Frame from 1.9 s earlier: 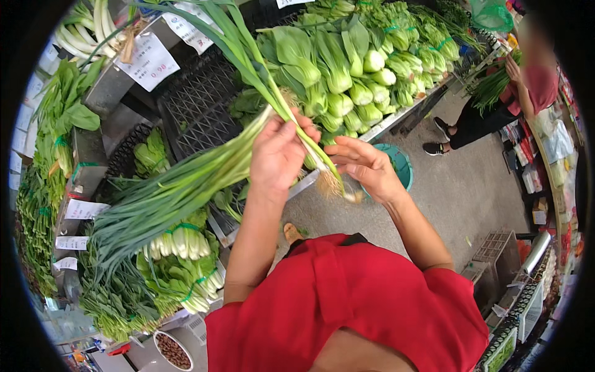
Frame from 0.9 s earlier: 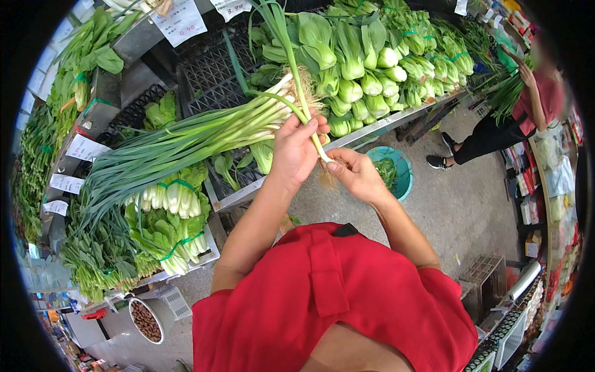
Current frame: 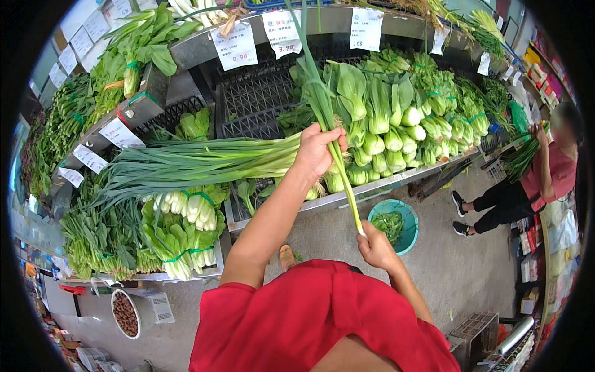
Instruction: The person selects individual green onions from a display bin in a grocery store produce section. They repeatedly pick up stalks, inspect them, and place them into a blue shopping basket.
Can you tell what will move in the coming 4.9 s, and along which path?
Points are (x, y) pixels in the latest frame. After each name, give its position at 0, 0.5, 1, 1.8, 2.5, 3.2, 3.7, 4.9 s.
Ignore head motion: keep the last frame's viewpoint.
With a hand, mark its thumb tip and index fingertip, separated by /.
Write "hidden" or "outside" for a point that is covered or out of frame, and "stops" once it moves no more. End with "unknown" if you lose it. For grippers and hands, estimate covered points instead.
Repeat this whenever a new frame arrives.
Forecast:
long green onions with roots: (324, 113) (320, 113) (267, 128) (188, 221) (217, 197) (212, 210) (215, 193) hidden
left hand: (338, 130)/(337, 126) (328, 100)/(325, 94) (224, 79)/(215, 70) (91, 216)/(94, 216) (109, 199)/(111, 199) (184, 219)/(171, 208) (230, 192)/(237, 192) (227, 202)/(227, 196)
right hand: (360, 238)/(361, 228) (381, 245)/(379, 233) (383, 232)/(379, 224) (319, 211)/(312, 200) (310, 186)/(308, 173) (303, 193)/(302, 184) (302, 187)/(304, 180) outside

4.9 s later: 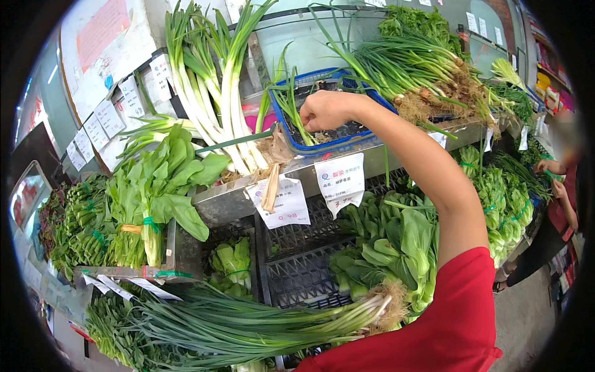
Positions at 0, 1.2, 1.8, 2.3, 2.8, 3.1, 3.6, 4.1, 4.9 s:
small bunch of thin green onions: (293, 113) (296, 111) (314, 91) (338, 99) (343, 248) (338, 300) (341, 311) (352, 341) outside
left hand: (281, 363)/(279, 354) outside/(272, 366) (284, 370)/(281, 361) (303, 360)/(303, 345) (327, 320)/(331, 299) (325, 300)/(333, 278) (344, 325)/(345, 298) (359, 350)/(362, 330) (374, 371)/(372, 359)
right hand: (311, 131)/(309, 126) (318, 143)/(316, 136) (332, 96)/(324, 88) (353, 112)/(346, 105) (377, 292)/(365, 265) (374, 339)/(362, 319) (375, 354)/(365, 344) (367, 360)/(376, 354) outside

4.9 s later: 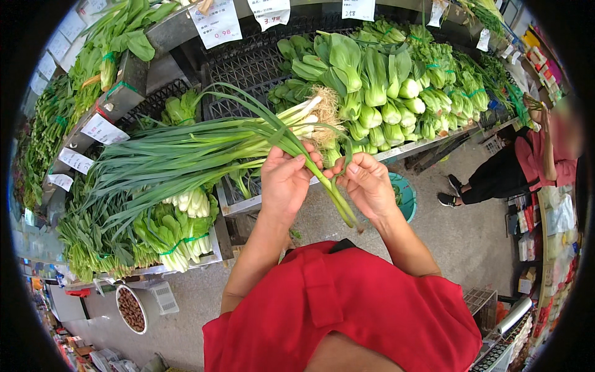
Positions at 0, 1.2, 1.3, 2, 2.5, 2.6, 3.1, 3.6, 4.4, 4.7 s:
small bunch of thin green onions: (294, 147) (353, 187) (357, 201) (287, 188) (225, 196) (224, 209) (221, 203) (218, 190) hidden hidden
left hand: (302, 157)/(299, 139) (346, 204)/(346, 210) (347, 218)/(345, 223) (300, 192)/(309, 190) (230, 191)/(243, 182) (202, 195)/(213, 184) (179, 197)/(188, 190) (199, 198)/(198, 197) (101, 296)/(86, 316) (72, 220)/(63, 233)
right hand: (355, 164)/(347, 164) (370, 214)/(352, 191) (370, 186)/(350, 179) (372, 187)/(353, 165) (328, 218)/(325, 213) (331, 211)/(328, 204) (323, 185)/(321, 181) (310, 177)/(307, 171) (300, 181)/(301, 176) (305, 184)/(305, 173)

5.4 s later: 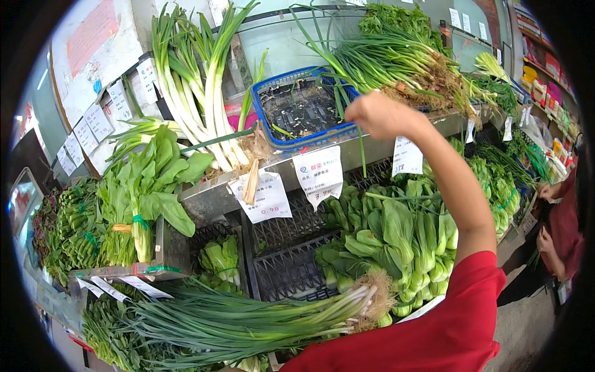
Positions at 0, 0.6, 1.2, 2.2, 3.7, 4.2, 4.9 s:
loose green onion leaf scraps: (341, 100) (344, 109) (341, 121) (292, 117) (409, 129) (414, 266) (388, 307)
left hand: outside (241, 347)/(213, 348) (230, 342)/(205, 336) (226, 348)/(203, 340) (317, 323)/(313, 313) (345, 290)/(352, 280) (373, 305)/(376, 286)
right hand: (360, 121)/(352, 122) (348, 100)/(339, 102) (357, 117)/(352, 114) (294, 106)/(291, 106) (412, 110)/(410, 103) (423, 259)/(418, 248) (388, 295)/(384, 289)

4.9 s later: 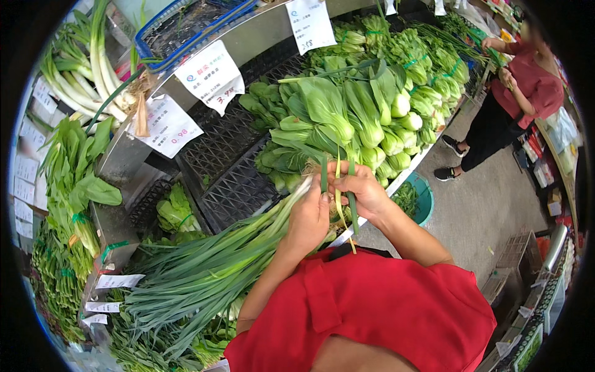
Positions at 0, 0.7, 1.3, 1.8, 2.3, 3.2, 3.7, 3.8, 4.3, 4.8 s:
loose green onion leaf scraps: (339, 193) (444, 214) hidden hidden hidden hidden hidden hidden hidden hidden
blue plastic basket: (191, 26) (191, 26) (191, 26) (191, 26) (191, 23) (173, 7) (125, 14) (132, 5) (126, 119) (222, 104)
left hand: (325, 195)/(320, 173) (332, 238)/(336, 217) (309, 232)/(307, 205) (247, 194)/(234, 161) (235, 241)/(216, 219) (238, 271)/(222, 257) (262, 268)/(245, 255) (266, 267)/(249, 251) (277, 288)/(260, 275) (286, 322)/(271, 308)
right hand: (336, 179)/(328, 173) (444, 198)/(440, 198) (440, 169)/(445, 167) (379, 69)/(374, 56) (249, 12)/(240, 8) outside outside outside (265, 38)/(252, 23) (417, 132)/(422, 107)

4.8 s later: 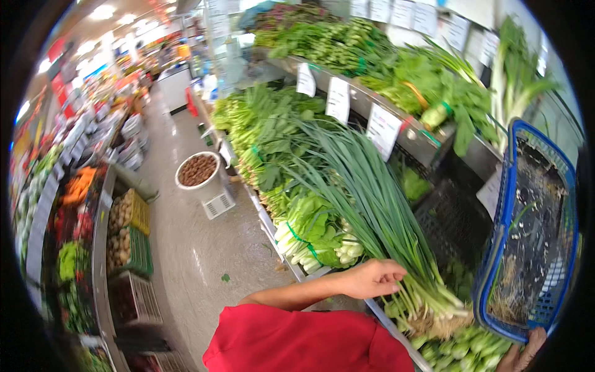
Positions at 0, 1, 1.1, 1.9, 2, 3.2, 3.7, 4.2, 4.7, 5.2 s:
blue plastic basket: (530, 231) outside outside outside outside outside outside outside outside (474, 249)
left hand: (396, 289)/(403, 276) (398, 325)/(417, 321) (405, 324)/(426, 321) (376, 350)/(385, 349) (365, 345)/(370, 343) (337, 341)/(345, 337) (346, 346)/(354, 343) outside outside (402, 278)/(425, 254)

